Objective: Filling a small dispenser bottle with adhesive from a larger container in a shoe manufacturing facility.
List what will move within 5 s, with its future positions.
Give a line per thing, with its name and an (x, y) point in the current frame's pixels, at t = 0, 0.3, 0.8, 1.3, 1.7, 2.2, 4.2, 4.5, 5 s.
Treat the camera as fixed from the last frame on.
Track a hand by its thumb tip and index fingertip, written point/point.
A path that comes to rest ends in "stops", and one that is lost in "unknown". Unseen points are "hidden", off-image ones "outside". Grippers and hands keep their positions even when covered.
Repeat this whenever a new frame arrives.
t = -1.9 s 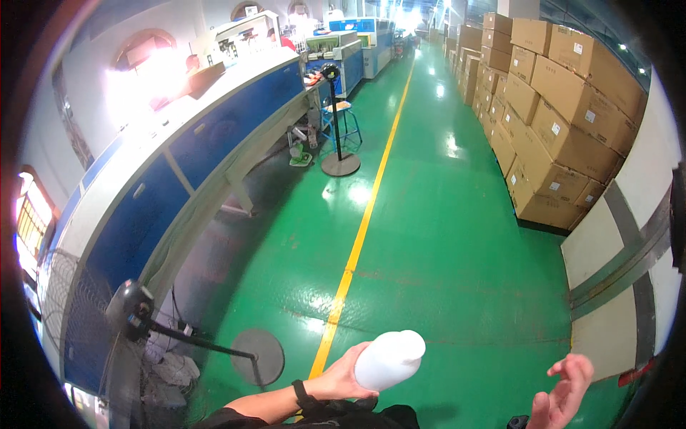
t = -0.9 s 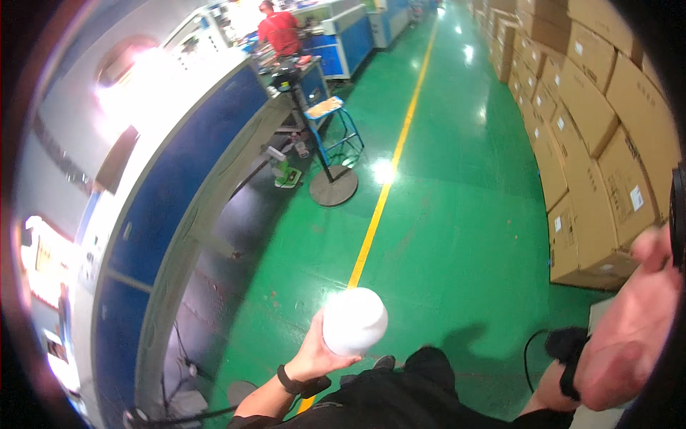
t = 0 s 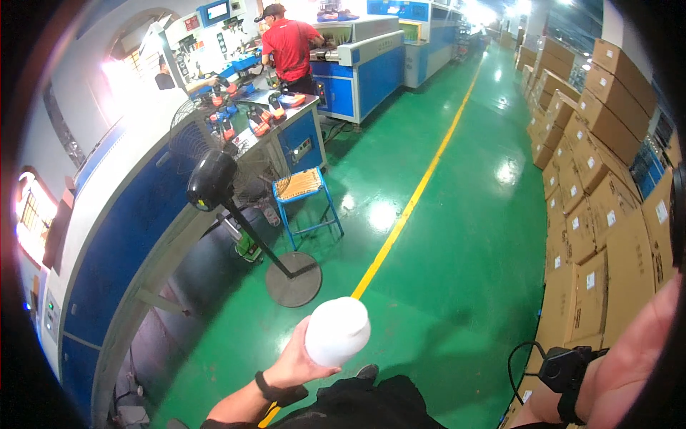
white translucent plastic bottle: (337, 332) (371, 238) (366, 152) (343, 106) (320, 98) (301, 83) (305, 71) (300, 71) (297, 73)
left hand: (343, 370)/(320, 314) (380, 271)/(354, 226) (377, 166)/(354, 148) (358, 109)/(333, 107) (336, 97)/(311, 101) (313, 81)/(301, 84) (319, 77)/(301, 83) (311, 73)/(293, 79) (305, 72)/(293, 74)

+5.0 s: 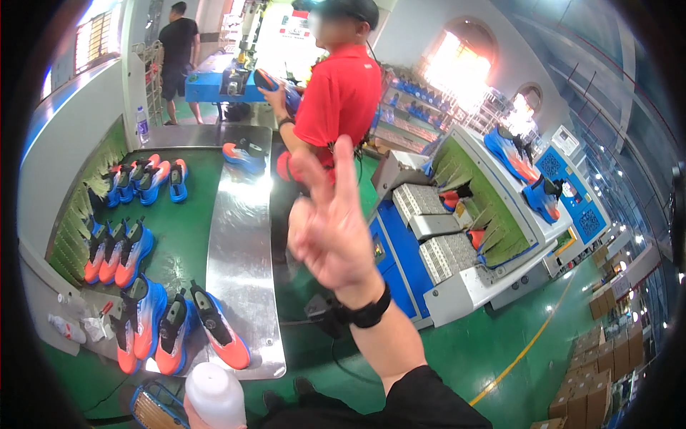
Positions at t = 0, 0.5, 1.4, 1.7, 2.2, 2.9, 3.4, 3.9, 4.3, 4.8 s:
white translucent plastic bottle: (215, 397) (239, 392) (221, 398) (211, 398) (213, 399) (211, 424) outside (297, 419) outside outside
left hand: (236, 415)/(207, 383) (262, 417)/(223, 375) (246, 425)/(197, 380) (237, 423)/(196, 380) outside/(193, 386) outside/(199, 405) outside/(218, 413) outside/(263, 405) outside outside
right hand: (315, 224)/(327, 145) (245, 389)/(222, 347) (207, 392)/(215, 366) (198, 389)/(205, 366) (197, 396)/(204, 367) (192, 411)/(200, 399) (227, 421)/(238, 408) (296, 404)/(303, 388) (348, 195)/(317, 190) outside

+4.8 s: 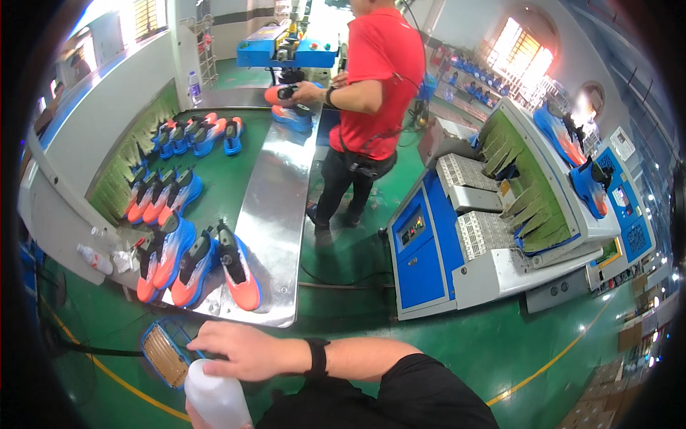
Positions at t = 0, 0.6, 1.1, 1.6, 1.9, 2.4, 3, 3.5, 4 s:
white translucent plastic bottle: (217, 397) outside outside outside outside hidden hidden hidden hidden
left hand: (246, 426)/(198, 386) outside outside outside unknown
right hand: (208, 367)/(201, 349) outside outside outside unknown

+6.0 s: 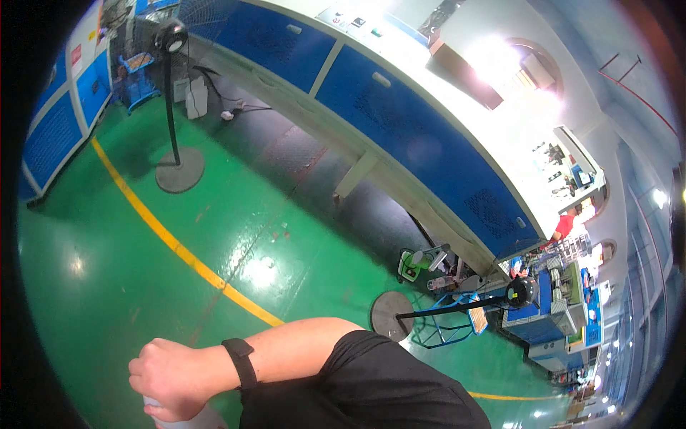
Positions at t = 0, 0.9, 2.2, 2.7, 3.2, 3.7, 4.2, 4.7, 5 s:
white translucent plastic bottle: (184, 416) (38, 177) (154, 109) (256, 92) (308, 77) (336, 73) (341, 105) (349, 116) (352, 113)
brown cardboard shoebox with hinged lid: (463, 77) (463, 77) (463, 77) (463, 77) (463, 77) (463, 77) (428, 73) (442, 71) (443, 68)
left hand: (206, 422)/(163, 404) (44, 191)/(36, 181) (132, 127)/(162, 98) (245, 104)/(257, 84) (309, 90)/(301, 69) (342, 91)/(327, 66) (358, 124)/(332, 103) (367, 128)/(331, 110) (369, 125)/(334, 106)

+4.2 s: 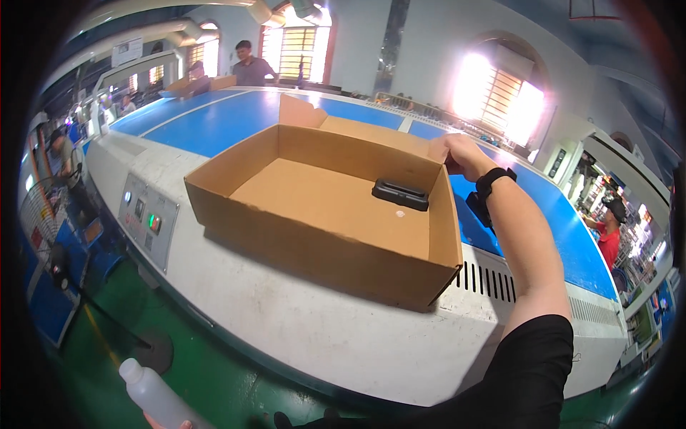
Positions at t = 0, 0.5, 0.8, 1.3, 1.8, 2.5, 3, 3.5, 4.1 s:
white translucent plastic bottle: (159, 399) (171, 415) (167, 416) (164, 428) outside (108, 384) (82, 350) (71, 346) hidden
brown cardboard shoebox with hinged lid: (327, 209) (331, 215) (319, 214) (266, 235) (219, 170) (163, 137) (150, 127) (146, 116) (137, 122)
left hand: (187, 421)/(150, 397) outside/(154, 407) outside/(150, 407) outside/(151, 420) outside/(150, 428) (122, 393)/(102, 382) (91, 362)/(78, 354) (81, 350)/(66, 347) unknown
right hand: (441, 140)/(433, 147) (458, 158)/(472, 117) (463, 138)/(475, 107) (464, 309)/(443, 174) (294, 173)/(294, 145) (188, 113)/(202, 114) (167, 112)/(174, 111) (163, 95)/(167, 91) unknown

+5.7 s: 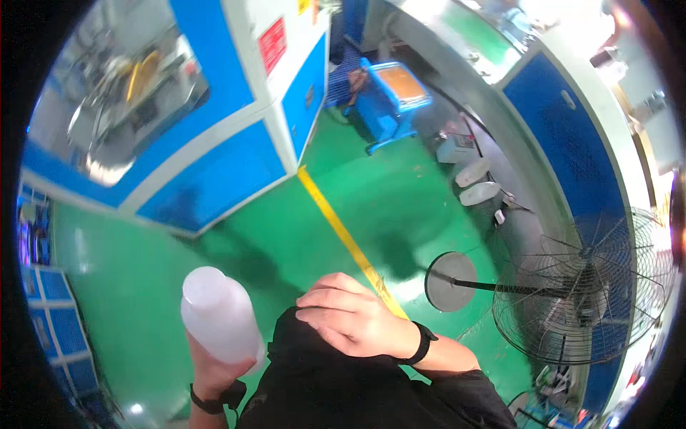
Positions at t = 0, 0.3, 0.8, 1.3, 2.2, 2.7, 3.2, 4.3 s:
white translucent plastic bottle: (222, 319) (273, 187) (375, 51) (409, 21) (470, 10) (479, 19) (459, 18) (425, 14)
left hand: (254, 362)/(210, 304) (278, 229)/(256, 169) (377, 75)/(367, 47) (420, 36)/(404, 22) (477, 19)/(468, 9) (478, 16)/(476, 16) (457, 19)/(458, 21) (411, 17)/(422, 14)
right hand: (322, 325)/(308, 313) (340, 191)/(335, 172) (525, 88)/(525, 85) (459, 137)/(459, 138) (476, 136)/(468, 140) (450, 109)/(444, 115) (426, 82)/(424, 89) (410, 58)/(412, 61)

